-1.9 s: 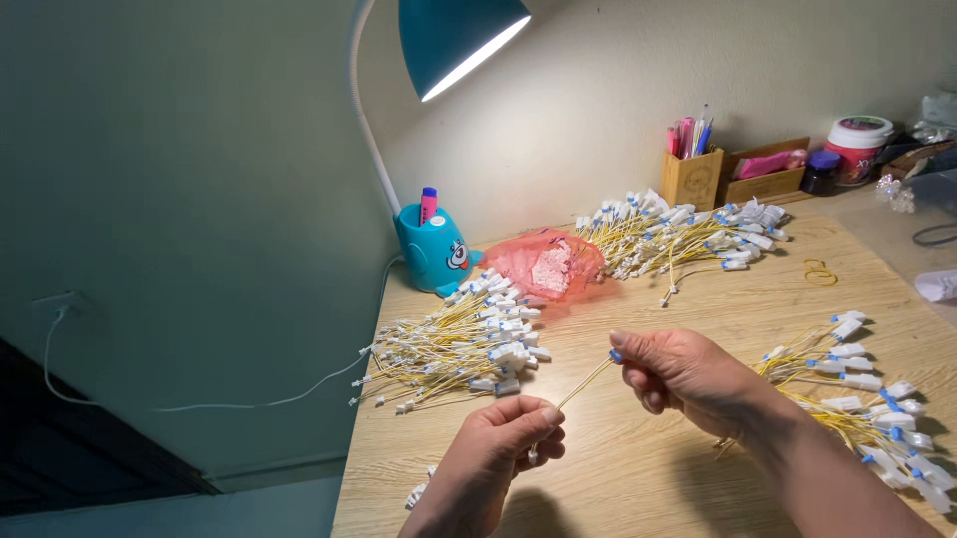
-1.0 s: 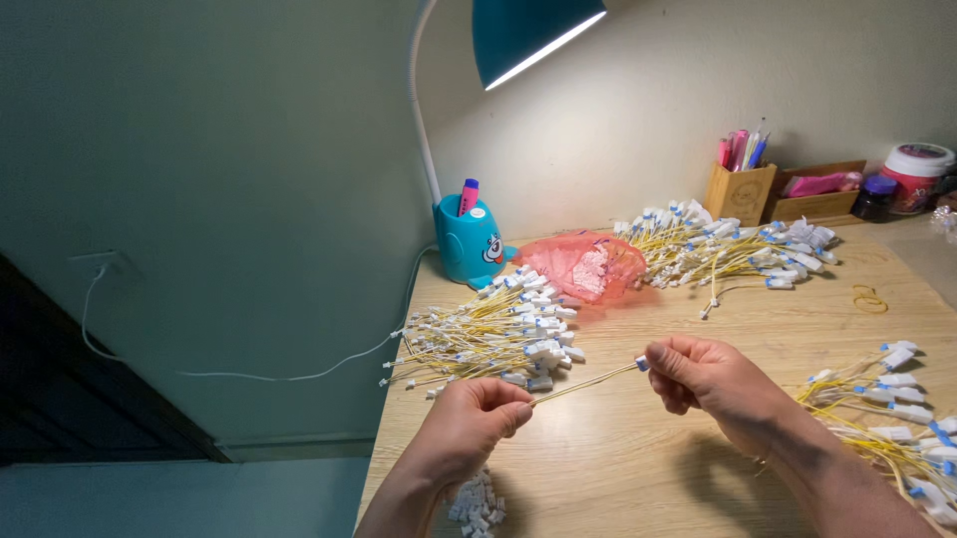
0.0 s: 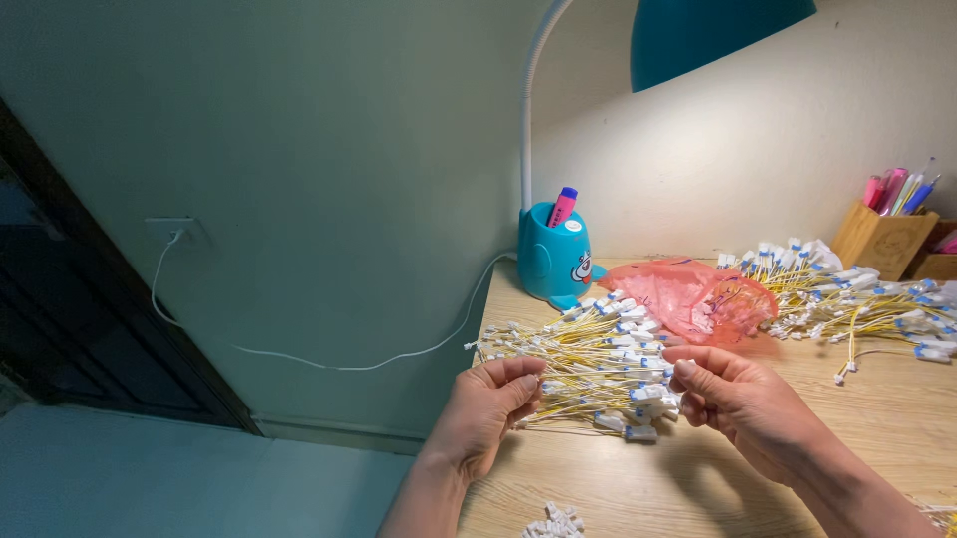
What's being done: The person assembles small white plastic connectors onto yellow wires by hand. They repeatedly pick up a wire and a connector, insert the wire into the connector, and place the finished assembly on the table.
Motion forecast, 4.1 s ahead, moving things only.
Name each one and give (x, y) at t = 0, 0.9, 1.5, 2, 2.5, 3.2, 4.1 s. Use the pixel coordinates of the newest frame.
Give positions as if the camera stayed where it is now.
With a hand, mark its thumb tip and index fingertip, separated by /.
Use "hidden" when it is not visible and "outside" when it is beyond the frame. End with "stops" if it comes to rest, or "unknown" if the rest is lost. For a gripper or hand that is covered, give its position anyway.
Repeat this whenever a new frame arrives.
yellow wire with white and blue plug: (606, 369) (592, 339) hidden hidden hidden hidden hidden
left hand: (540, 378)/(544, 367) (527, 350)/(521, 336) (517, 345)/(521, 330) (576, 395)/(571, 385) (564, 419)/(566, 356) outside outside
right hand: (682, 368)/(665, 360) (656, 331)/(667, 361) (758, 321)/(746, 326) outside outside outside outside

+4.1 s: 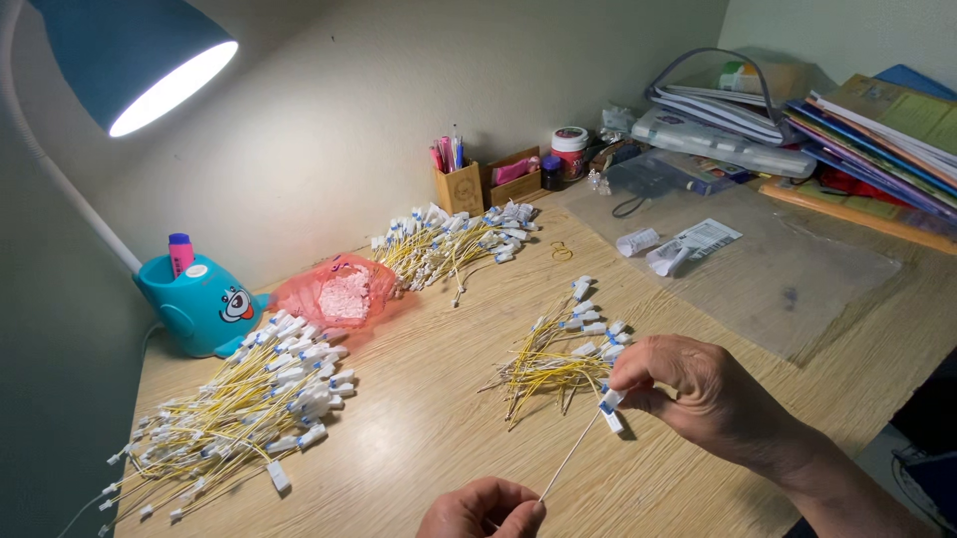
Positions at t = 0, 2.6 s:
pale wire with white and blue plug: (576, 445) (550, 302)
left hand: (542, 502)/(540, 510) (509, 503)/(502, 480)
right hand: (614, 398)/(616, 389) (566, 281)/(556, 282)

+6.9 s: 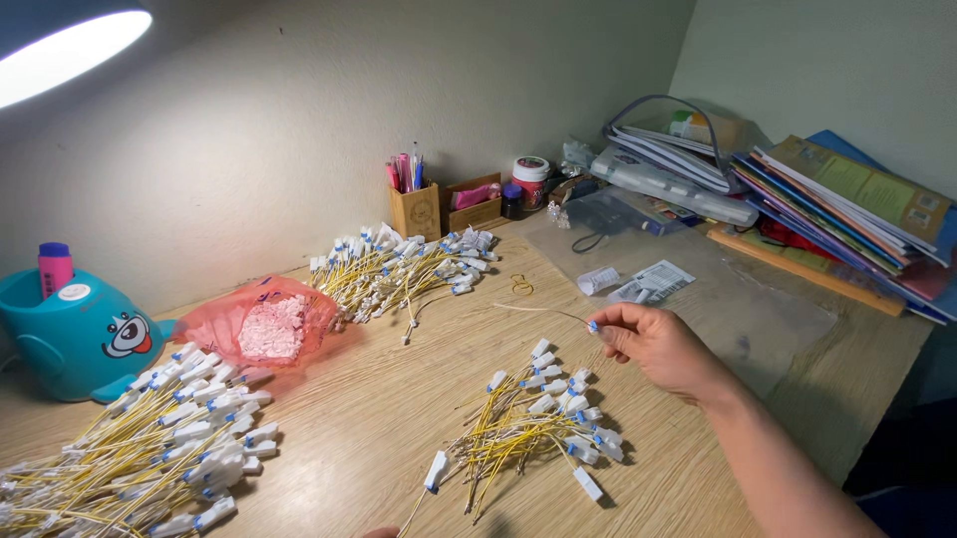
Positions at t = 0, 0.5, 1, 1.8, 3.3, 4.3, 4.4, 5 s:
pale wire with white and blue plug: (550, 311) (538, 320) (574, 316) (574, 326) stops
yellow and white wire pair with plug: hidden hidden (426, 505) (371, 495) (351, 527) (359, 529) outside outside
right hand: (600, 335)/(587, 327) (590, 340)/(576, 336) (619, 331)/(616, 331) (362, 465)/(351, 451) outside/(346, 517) outside/(358, 517) outside/(341, 534) outside

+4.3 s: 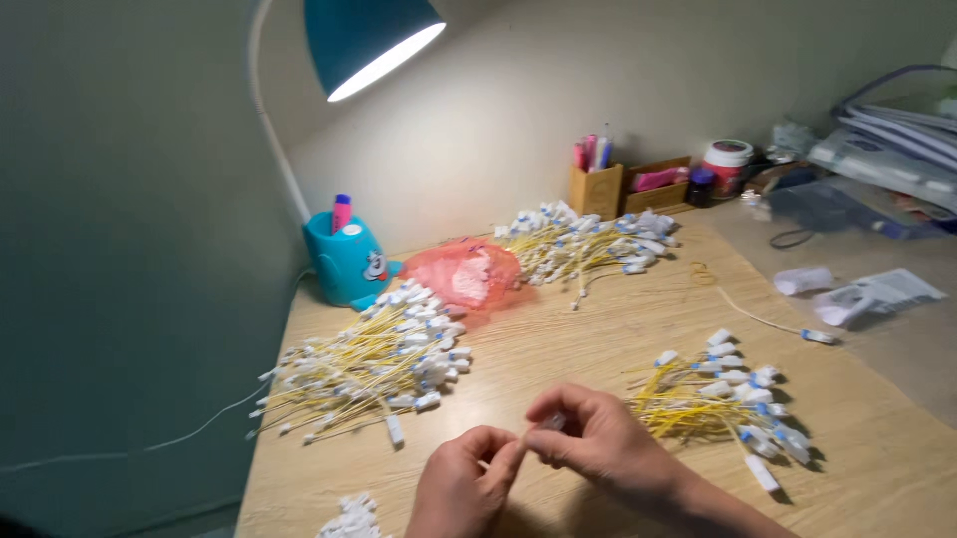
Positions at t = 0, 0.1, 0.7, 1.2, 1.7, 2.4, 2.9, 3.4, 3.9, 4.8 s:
yellow and white wire pair with plug: (528, 438) (511, 449) (525, 454) (515, 441) (543, 439) (515, 451) (504, 461) (466, 481) (472, 479) (497, 493)
right hand: (526, 442)/(530, 427) (520, 454)/(516, 436) (538, 452)/(534, 455) (562, 419)/(561, 429) (547, 441)/(553, 449) (561, 430)/(572, 446) (538, 449)/(530, 430) (470, 475)/(475, 492) stops

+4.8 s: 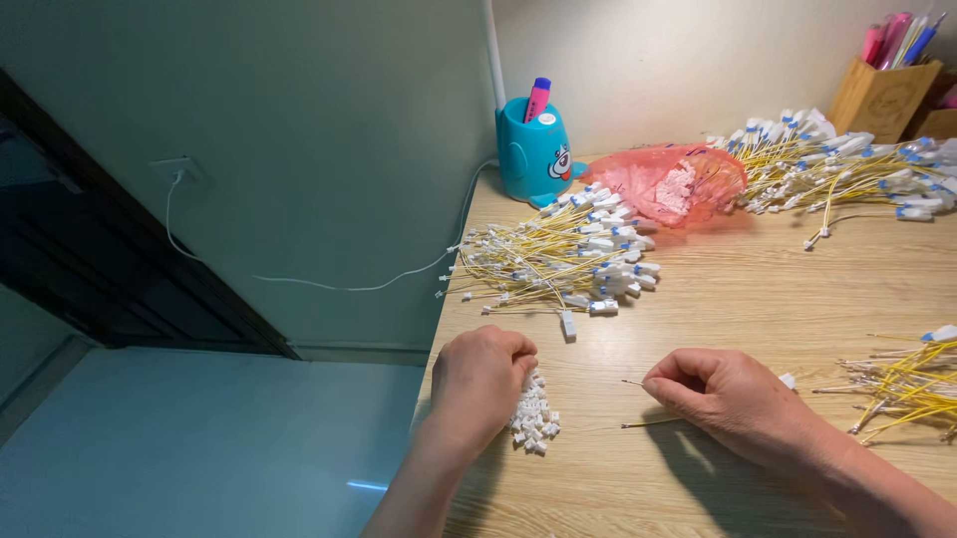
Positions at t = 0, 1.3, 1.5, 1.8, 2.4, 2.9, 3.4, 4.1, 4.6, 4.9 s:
yellow and white wire pair with plug: (673, 408) (669, 399) (672, 395) (676, 381) (692, 371) (695, 370) (696, 371) (693, 376) (694, 377) (690, 366)
small white plastic connector: hidden hidden (629, 363) (633, 359) (636, 365) (633, 367) (632, 366) (637, 372) (645, 375) (641, 363)
left hand: (533, 360)/(532, 360) (614, 341)/(617, 344) (628, 356)/(635, 347) (635, 362)/(634, 352) (637, 365)/(637, 357) (635, 365)/(634, 359) (637, 368)/(633, 358) (637, 370)/(638, 368) (646, 373)/(644, 384) (639, 360)/(636, 370)
right hand: (650, 385)/(652, 405) (649, 371)/(654, 391) (652, 365)/(654, 386) (659, 365)/(657, 378) (661, 372)/(664, 379) (665, 372)/(667, 377) (665, 376)/(666, 381) (657, 379)/(657, 384) (656, 381)/(662, 388) (653, 379)/(660, 360)

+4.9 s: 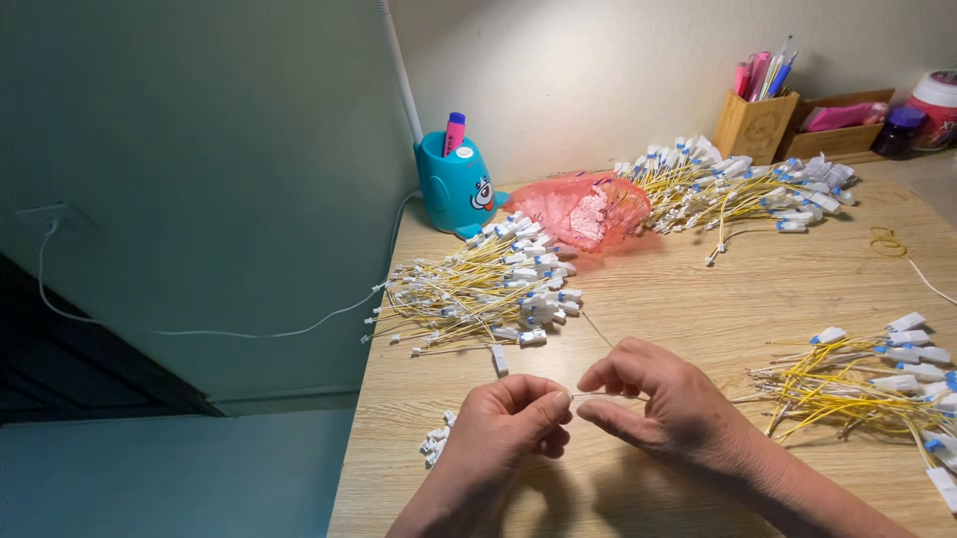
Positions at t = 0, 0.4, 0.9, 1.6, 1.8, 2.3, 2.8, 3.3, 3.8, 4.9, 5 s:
yellow and white wire pair with plug: (616, 395) (608, 389) (610, 380) (613, 349) (615, 358) (615, 356) (615, 357) (617, 360) (589, 377) (592, 384) (593, 384)
right hand: (584, 411)/(588, 391) (590, 394)/(595, 394) (593, 394)/(595, 371) (600, 392)/(602, 392) (599, 393)/(604, 394) (596, 393)/(600, 396) (597, 397)/(601, 402) (594, 406)/(598, 407) (588, 383)/(597, 397) (597, 381)/(612, 401) (598, 381)/(612, 401)

